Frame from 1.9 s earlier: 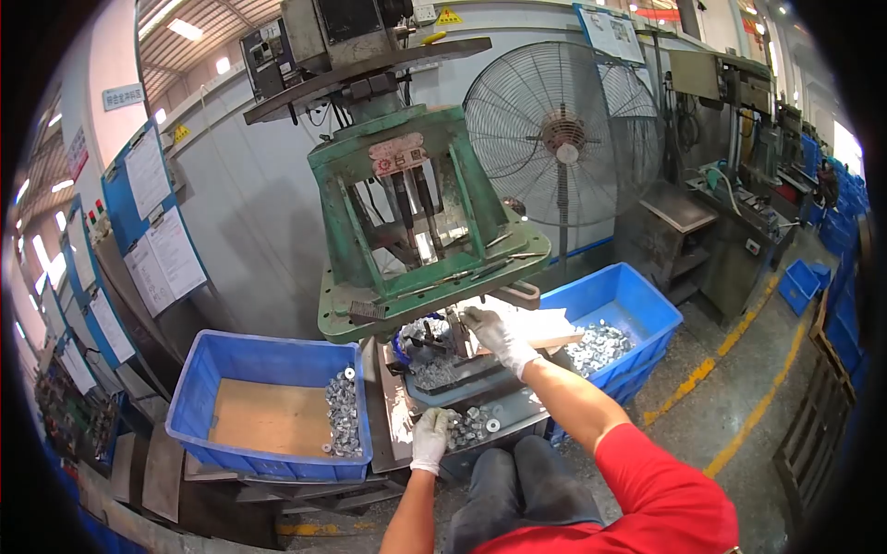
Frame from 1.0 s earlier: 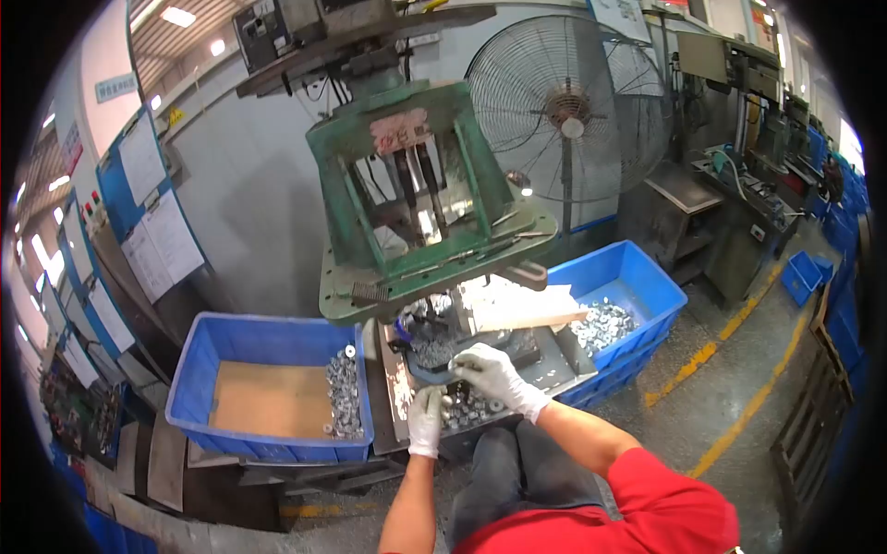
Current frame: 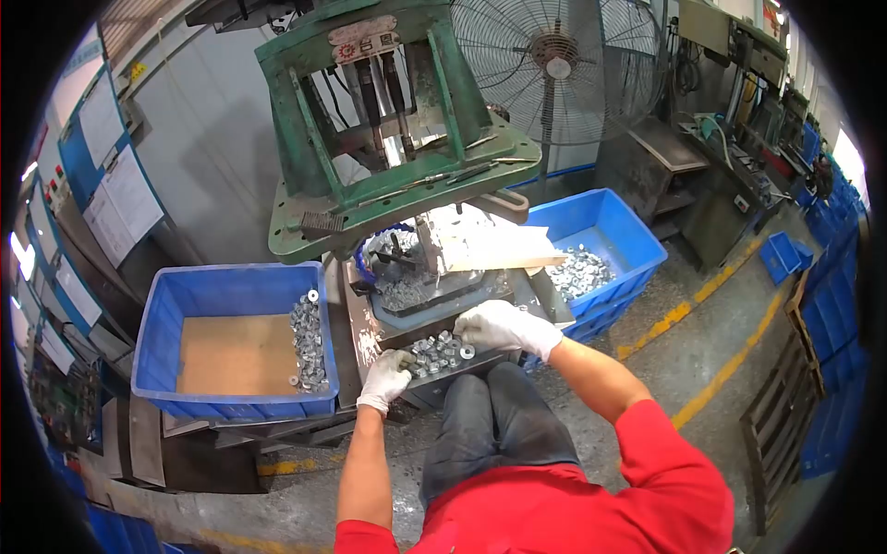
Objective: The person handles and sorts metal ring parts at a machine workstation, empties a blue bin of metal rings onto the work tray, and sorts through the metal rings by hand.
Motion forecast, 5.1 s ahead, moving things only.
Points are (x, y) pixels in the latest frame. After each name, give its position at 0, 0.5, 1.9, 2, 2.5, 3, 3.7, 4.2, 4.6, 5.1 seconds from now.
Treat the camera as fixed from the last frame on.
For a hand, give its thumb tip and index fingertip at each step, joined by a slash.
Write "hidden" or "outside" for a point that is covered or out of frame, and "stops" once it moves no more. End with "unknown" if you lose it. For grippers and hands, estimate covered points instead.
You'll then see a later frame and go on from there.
small metal ring: hidden (476, 315) (441, 245) (440, 245) hidden hidden hidden hidden hidden hidden
small metal ring: hidden hidden hidden hidden hidden hidden hidden (407, 341) (404, 344) (432, 296)
left hand: (409, 372)/(411, 360) (404, 359)/(399, 357) (406, 358)/(403, 349) (407, 359)/(405, 350) (404, 356)/(402, 344) (399, 358)/(398, 333) (425, 373)/(413, 368) (407, 351)/(401, 340) (406, 354)/(396, 330) (418, 352)/(409, 329)
right hand: (464, 336)/(459, 324) (479, 322)/(474, 315) (442, 247)/(442, 237) (442, 248)/(443, 239) (416, 300)/(413, 286) (403, 353)/(407, 344) (438, 349)/(431, 335) (424, 345)/(419, 332) (414, 356)/(409, 336) (429, 306)/(430, 295)

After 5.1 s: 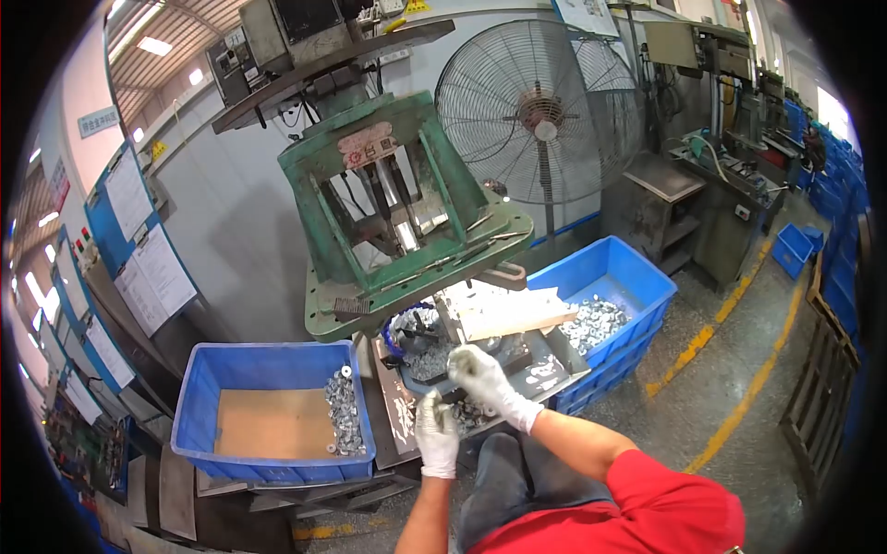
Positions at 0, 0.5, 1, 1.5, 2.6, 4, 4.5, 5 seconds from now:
small metal ring: hidden hidden (439, 410) (453, 378) hidden hidden hidden hidden
small metal ring: hidden hidden hidden hidden hidden hidden (434, 408) (466, 333)
left hand: (445, 413)/(436, 393) (451, 425)/(444, 421) (439, 420)/(429, 399) (433, 405)/(430, 401) (440, 414)/(435, 408) (437, 408)/(443, 408) (432, 409)/(437, 401) (472, 422)/(453, 415)
right hand: (451, 372)/(452, 361) (453, 308)/(450, 302) (445, 407)/(441, 398) (449, 380)/(445, 373) (445, 394)/(438, 380) (454, 308)/(459, 298) (441, 420)/(433, 403) (466, 334)/(464, 327)

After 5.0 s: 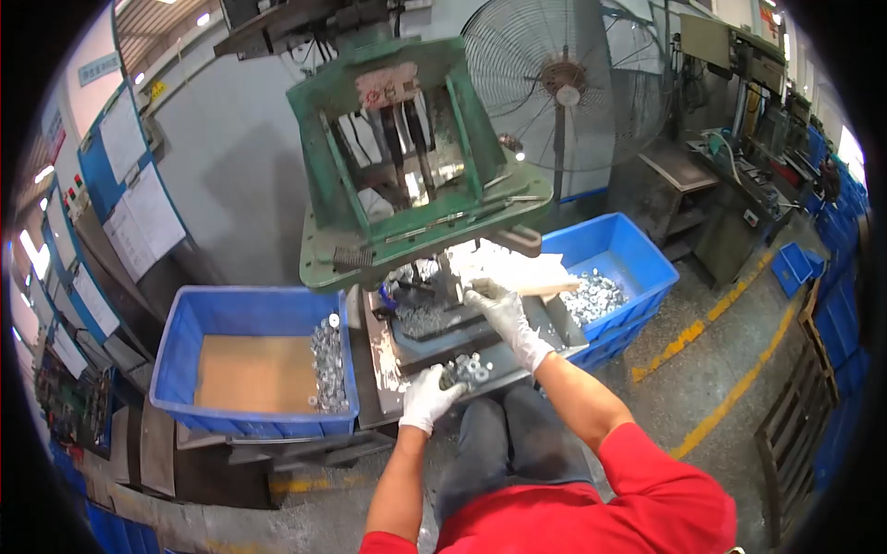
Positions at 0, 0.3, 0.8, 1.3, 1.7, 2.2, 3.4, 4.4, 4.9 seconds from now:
small metal ring: (467, 292) (457, 273) hidden hidden hidden hidden hidden hidden hidden
small metal ring: hidden hidden (444, 375) (428, 368) (432, 365) (471, 272) hidden hidden hidden
left hand: (463, 388)/(444, 378) (452, 386)/(446, 379) (448, 381)/(441, 378) (437, 378)/(429, 358) (432, 373)/(414, 351) (446, 385)/(450, 378) (425, 375)/(425, 368) (429, 376)/(428, 378) (428, 363)/(431, 367)
right hand: (467, 294)/(465, 286) (458, 277)/(459, 266) (460, 266)/(464, 256) (440, 374)/(430, 358) (436, 372)/(434, 361) (472, 275)/(470, 267) (458, 346)/(461, 340) (463, 272)/(464, 260) (442, 383)/(447, 373)

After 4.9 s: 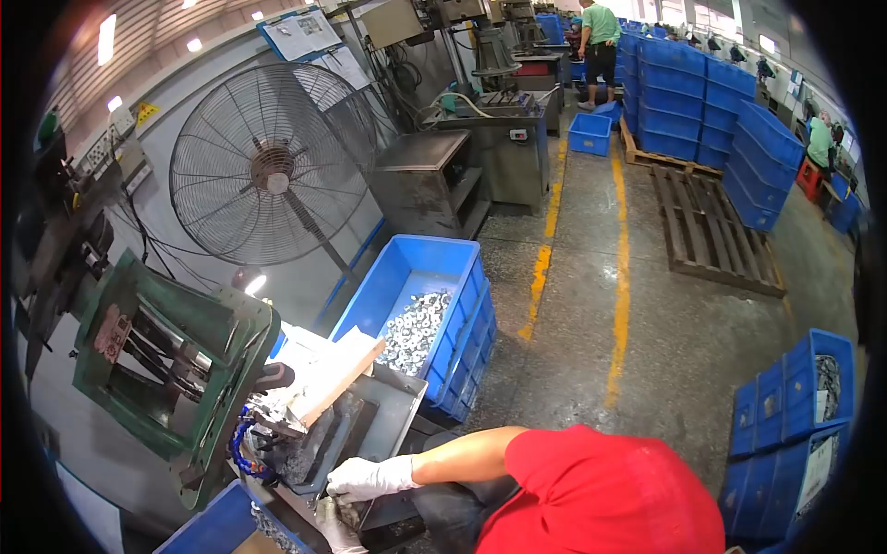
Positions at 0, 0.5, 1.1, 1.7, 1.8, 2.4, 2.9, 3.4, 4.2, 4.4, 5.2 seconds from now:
small metal ring: (330, 493) (289, 413) hidden hidden hidden hidden hidden hidden hidden hidden hidden
small metal ring: hidden hidden hidden hidden hidden hidden (360, 463) (275, 418) hidden hidden hidden
small metal ring: hidden hidden hidden hidden hidden hidden hidden hidden (325, 499) (328, 496) (278, 420)
left hand: (325, 495)/(332, 494) (359, 489)/(346, 482) (351, 492)/(349, 493) (352, 495)/(346, 494) (350, 496)/(345, 495) (351, 493)/(346, 492) (353, 495)/(347, 496) (352, 496)/(347, 496) (340, 501)/(316, 490) (339, 504)/(310, 486) (353, 490)/(351, 491)
right hand: (342, 503)/(338, 494) (289, 419)/(287, 411) (272, 408)/(277, 400) (372, 478)/(363, 470) (372, 481)/(364, 475) (373, 454)/(366, 453) (378, 471)/(371, 466) (278, 423)/(277, 414) (336, 503)/(325, 500) (333, 499)/(326, 492) (280, 427)/(272, 414)

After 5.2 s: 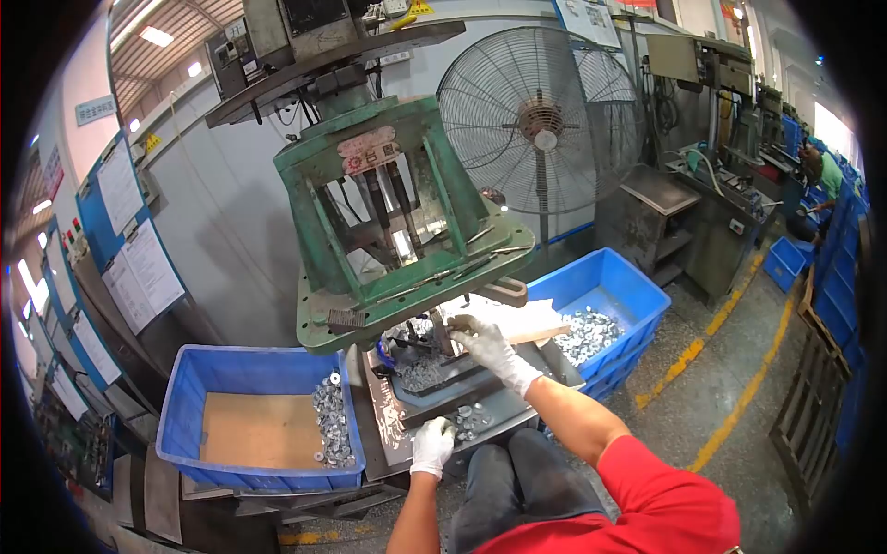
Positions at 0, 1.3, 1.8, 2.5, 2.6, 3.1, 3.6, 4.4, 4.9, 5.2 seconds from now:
small metal ring: hidden (466, 409) (452, 326) hidden hidden hidden hidden hidden hidden hidden
small metal ring: hidden hidden hidden hidden hidden (434, 414) (470, 378) (474, 375) (470, 338) (458, 327)
left hand: (454, 428)/(449, 427) (434, 419)/(440, 422) (436, 419)/(440, 422) (435, 418)/(441, 423) (433, 419)/(439, 421) (435, 417)/(441, 418) (447, 431)/(441, 421) (445, 427)/(444, 425) stops
right hand: (452, 336)/(451, 321) (469, 419)/(469, 412) (453, 330)/(452, 320) (454, 325)/(456, 316) (444, 379)/(441, 371) (444, 416)/(445, 412) (467, 390)/(465, 376) (475, 382)/(470, 372) (477, 329)/(468, 328) (459, 329)/(457, 319)

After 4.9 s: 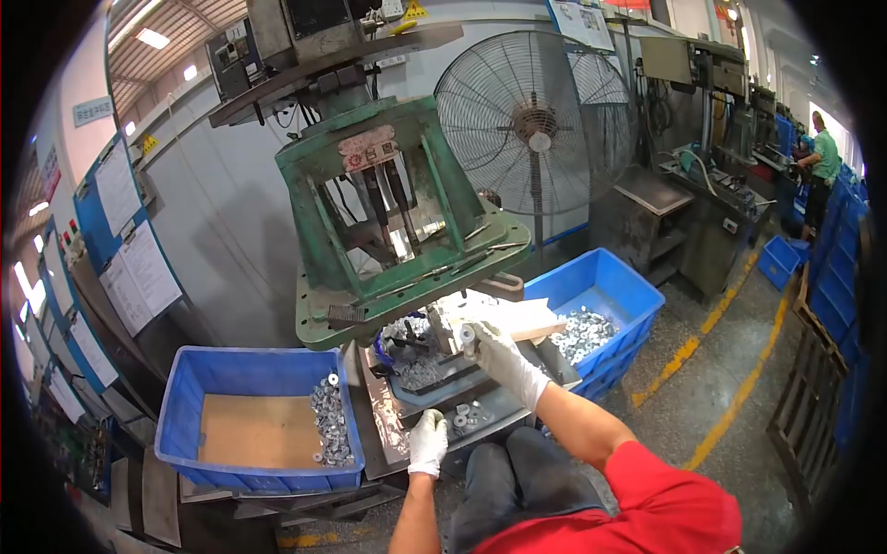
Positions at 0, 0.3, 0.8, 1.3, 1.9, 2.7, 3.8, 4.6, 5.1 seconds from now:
small metal ring: hidden hidden hidden (431, 413) (468, 361) (449, 323) hidden hidden hidden
left hand: (445, 422)/(440, 419) (443, 420)/(439, 417) (432, 414)/(432, 410) (426, 415)/(426, 400) (450, 433)/(447, 418) (443, 418)/(442, 419) (461, 423)/(468, 406) (460, 418)/(457, 408) (450, 422)/(446, 413)
right hand: (474, 325)/(465, 324) (456, 326)/(454, 316) (450, 318)/(447, 303) (435, 428)/(434, 418) (466, 366)/(465, 367) (448, 329)/(447, 322) (467, 343)/(466, 338) (446, 318)/(447, 309) (477, 420)/(468, 409)

